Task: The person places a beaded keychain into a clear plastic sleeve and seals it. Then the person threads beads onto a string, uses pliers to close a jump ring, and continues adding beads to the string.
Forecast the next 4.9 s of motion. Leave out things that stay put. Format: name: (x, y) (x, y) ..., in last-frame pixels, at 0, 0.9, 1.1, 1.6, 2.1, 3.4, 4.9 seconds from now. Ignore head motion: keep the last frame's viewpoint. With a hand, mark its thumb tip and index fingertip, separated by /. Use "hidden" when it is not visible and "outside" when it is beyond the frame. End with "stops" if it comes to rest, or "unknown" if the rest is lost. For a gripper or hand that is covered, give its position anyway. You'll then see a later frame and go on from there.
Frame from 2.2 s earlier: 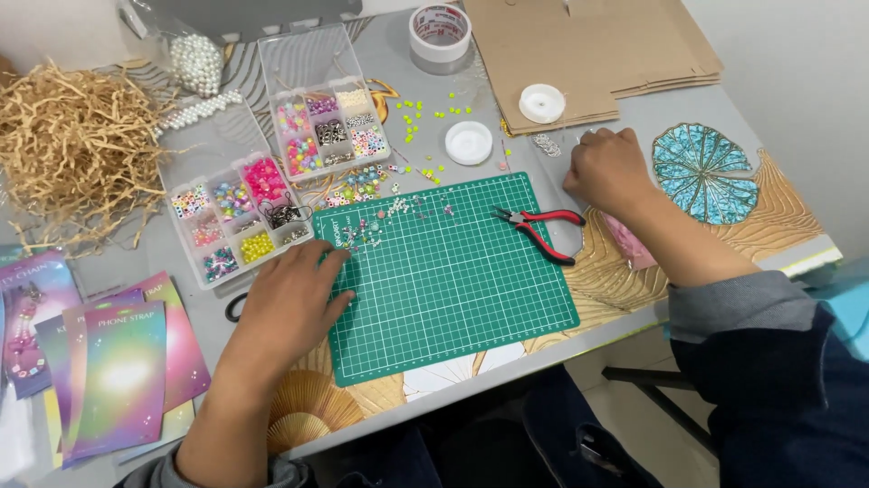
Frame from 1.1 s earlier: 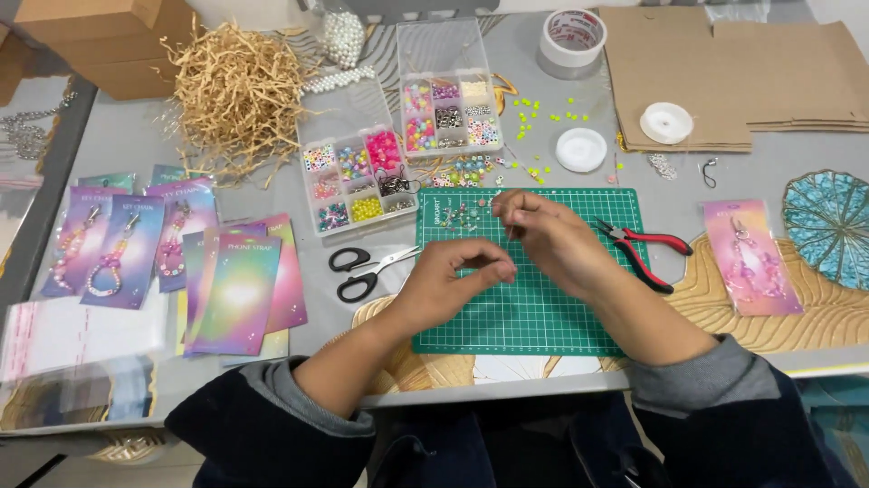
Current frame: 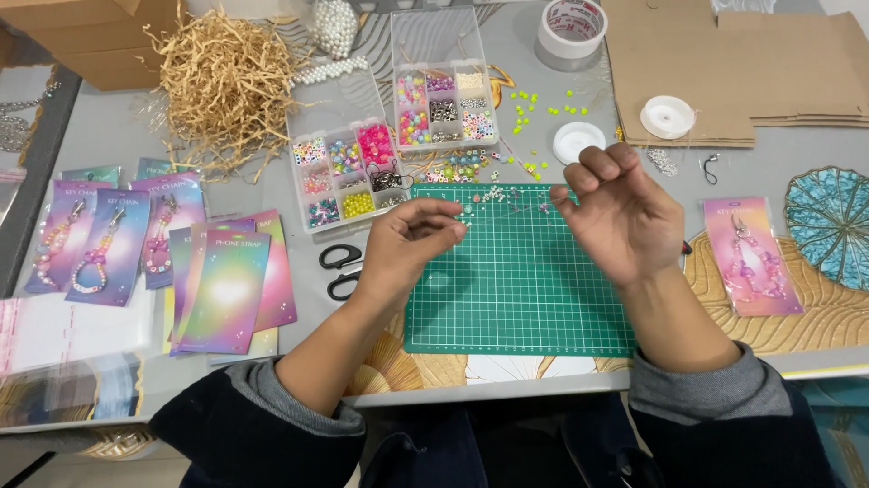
clear beading string: (509, 210) (533, 219) (546, 219) (495, 255) (486, 248) (511, 219) (526, 219)
left hand: (466, 232)/(459, 205) (473, 248)/(480, 236) (472, 243)/(481, 225) (496, 263)/(495, 239) (476, 246)/(482, 245) (509, 223)/(512, 209) (519, 221)/(499, 184)
right hand: (635, 166)/(630, 165) (672, 156)/(671, 167) (588, 193)/(581, 196) (501, 247)/(488, 256) (493, 255)/(490, 241) (512, 225)/(512, 227) (536, 214)/(529, 220)

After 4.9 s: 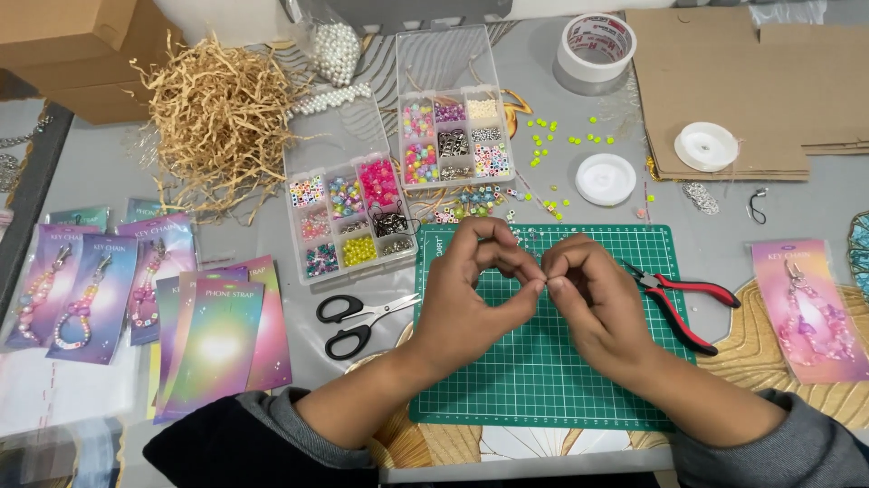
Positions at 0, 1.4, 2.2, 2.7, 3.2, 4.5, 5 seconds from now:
left hand: (538, 286)/(514, 245) (544, 293)/(523, 249) (520, 276)/(502, 238) (532, 287)/(517, 265) (540, 292)/(505, 257) (537, 289)/(512, 259) (540, 286)/(521, 261)
right hand: (557, 272)/(549, 278) (555, 280)/(552, 282) (537, 288)/(539, 285) (556, 271)/(544, 279) (553, 277)/(550, 276) stops

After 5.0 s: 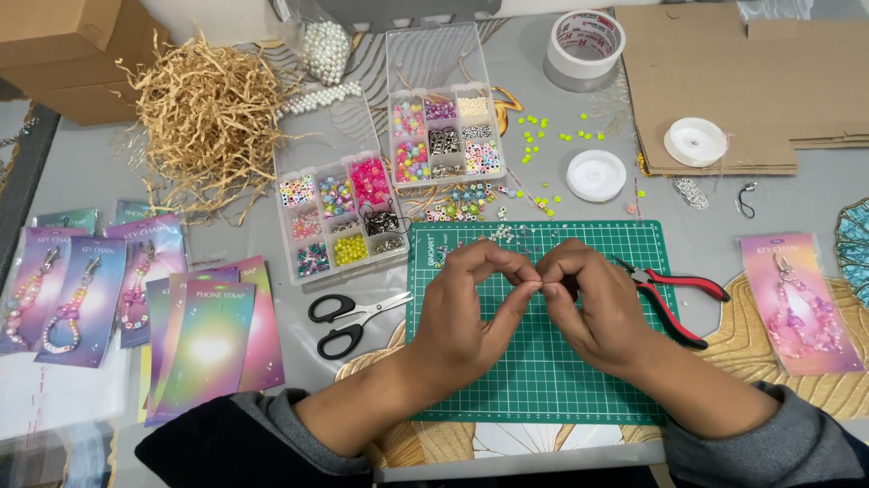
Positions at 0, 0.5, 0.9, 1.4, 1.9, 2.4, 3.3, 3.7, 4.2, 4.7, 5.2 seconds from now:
left hand: (533, 281)/(513, 256) (526, 277)/(522, 262) (526, 276)/(536, 271) (521, 267)/(526, 255) (520, 274)/(525, 256) (515, 277)/(518, 263) (515, 270)/(524, 267) (528, 273)/(531, 278) (526, 283)/(537, 281) (533, 290)/(542, 283) (525, 294)/(530, 284)
right hand: (550, 276)/(545, 282) (553, 273)/(537, 285) (548, 274)/(532, 283) (547, 270)/(529, 276) (545, 268)/(537, 270) (543, 270)/(538, 270) (541, 275)/(524, 281) (543, 278)/(526, 283) (542, 293)/(527, 295) (539, 296)/(533, 293) (539, 296)/(526, 285)

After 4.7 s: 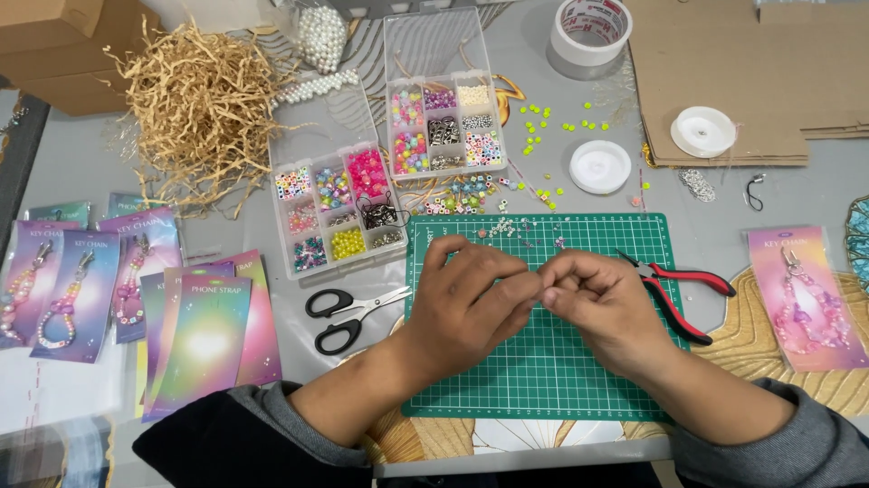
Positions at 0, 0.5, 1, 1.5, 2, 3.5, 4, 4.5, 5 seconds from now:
clear beading string: (540, 291) (533, 289) (527, 286) (524, 282) (546, 274) (602, 271) (560, 276) (563, 294) (547, 284)
small shiny bead: hidden hidden hidden hidden hidden hidden hidden (520, 266) (539, 292)
left hand: (535, 288)/(544, 280) (526, 291)/(532, 281) (508, 279)/(520, 282) (500, 272)/(513, 278) (489, 244)/(496, 260) (415, 223)/(423, 234) (445, 214)/(442, 219) (515, 261)/(515, 256) (537, 293)/(538, 284)
right hand: (541, 292)/(534, 288) (541, 292)/(528, 280) (541, 287)/(534, 283) (540, 287)/(530, 279) (652, 305)/(650, 287) (619, 284)/(612, 273) (565, 282)/(568, 281) (567, 288)/(580, 293) (575, 280)/(558, 276)

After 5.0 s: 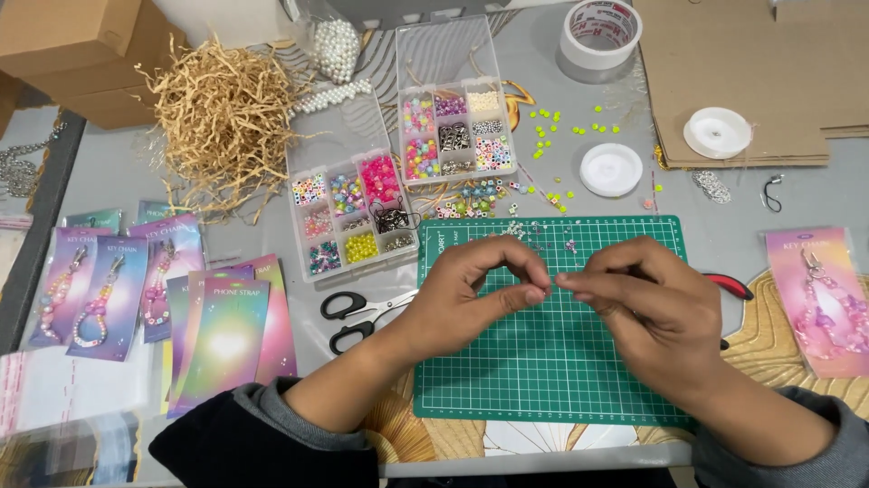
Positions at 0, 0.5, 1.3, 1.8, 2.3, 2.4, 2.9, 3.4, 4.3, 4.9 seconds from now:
clear beading string: (554, 283) (565, 303) (563, 310) (561, 312) (556, 301) (559, 298) (523, 268) (457, 235) (535, 259) (547, 266)
small shiny bead: (546, 291) (549, 296) (558, 309) (558, 310) (556, 299) (560, 298) hidden hidden hidden hidden
left hand: (544, 293)/(545, 283) (548, 301)/(544, 276) (556, 314)/(551, 295) (553, 319)/(546, 303) (553, 307)/(541, 287) (552, 305)/(540, 282) (474, 241)/(437, 194) (339, 175)/(297, 163) (497, 250)/(486, 249) (502, 263)/(499, 260)
right hand: (583, 280)/(564, 275) (579, 305)/(609, 262) (558, 323)/(583, 295) (573, 309)/(570, 305) (560, 302)/(564, 293) (564, 299)/(570, 290) (562, 288)/(570, 281) (568, 280)/(574, 276) (581, 262)/(575, 256) (595, 256)/(602, 268)

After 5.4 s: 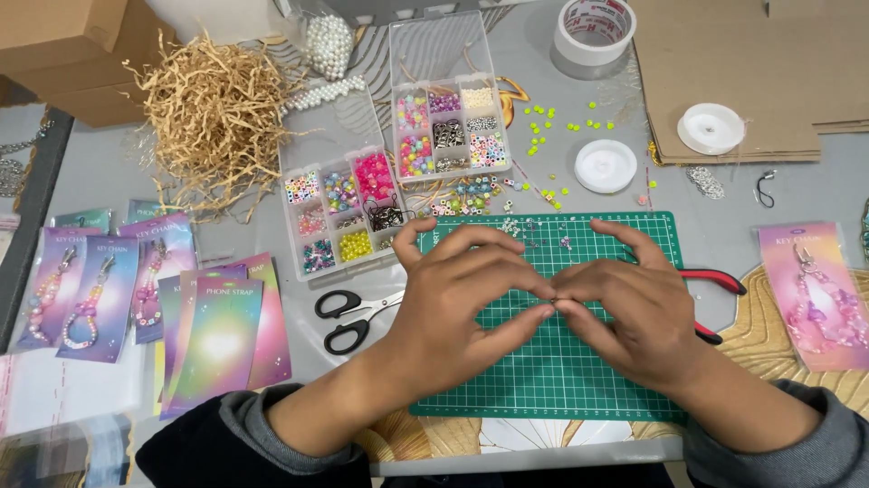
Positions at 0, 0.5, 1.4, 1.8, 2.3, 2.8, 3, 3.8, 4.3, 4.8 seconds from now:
black-handled scissors: (360, 314) (360, 314) (360, 314) (360, 314) (360, 314) (360, 314) (321, 303) (331, 324) (608, 249) (583, 357)
clear beading string: (555, 302) (559, 306) (563, 308) (547, 329) (530, 297) (472, 288) (476, 292) (473, 321) (475, 309) (546, 302)
left hand: (552, 306)/(545, 300) (550, 309)/(543, 311) (558, 309)/(550, 311) (546, 331)/(545, 332) (527, 286)/(531, 296) (460, 275)/(472, 284) (465, 279)/(475, 276) (455, 311)/(476, 302) (457, 299)/(473, 294) (536, 298)/(537, 294)
right hand: (561, 302)/(561, 299) (567, 312)/(567, 300) (567, 304)/(573, 315) (558, 327)/(561, 330) (606, 230)/(622, 222) (445, 338)/(427, 335) (384, 332)/(359, 284) (425, 311)/(422, 287) (610, 287)/(605, 247) (574, 385)/(605, 346)

